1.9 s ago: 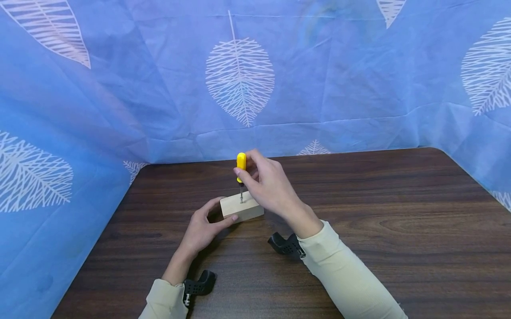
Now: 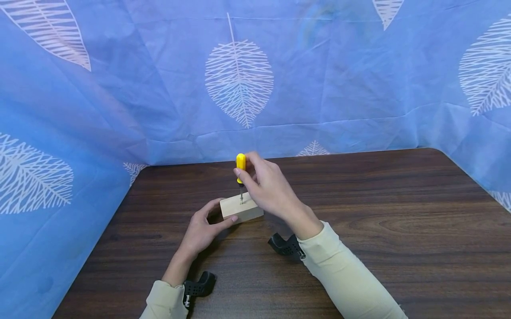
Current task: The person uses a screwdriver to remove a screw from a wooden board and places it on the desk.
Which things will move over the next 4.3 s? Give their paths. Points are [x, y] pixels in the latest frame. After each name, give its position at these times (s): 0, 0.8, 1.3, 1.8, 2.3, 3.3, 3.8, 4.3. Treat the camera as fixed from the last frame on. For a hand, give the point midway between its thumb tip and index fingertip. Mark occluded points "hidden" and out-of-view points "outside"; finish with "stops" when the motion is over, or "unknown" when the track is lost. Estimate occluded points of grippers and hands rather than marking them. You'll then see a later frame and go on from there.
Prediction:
yellow-handled screwdriver: [241, 175] [241, 176] [241, 175] [329, 215] [342, 226] [341, 225] hidden hidden
small metal screw: [242, 201] [241, 201] [241, 200] [241, 201] [241, 201] [240, 197] [295, 215] [298, 221]
right hand: [242, 168] [243, 172] [245, 170] [326, 201] [339, 207] [246, 195] [301, 215] [308, 222]

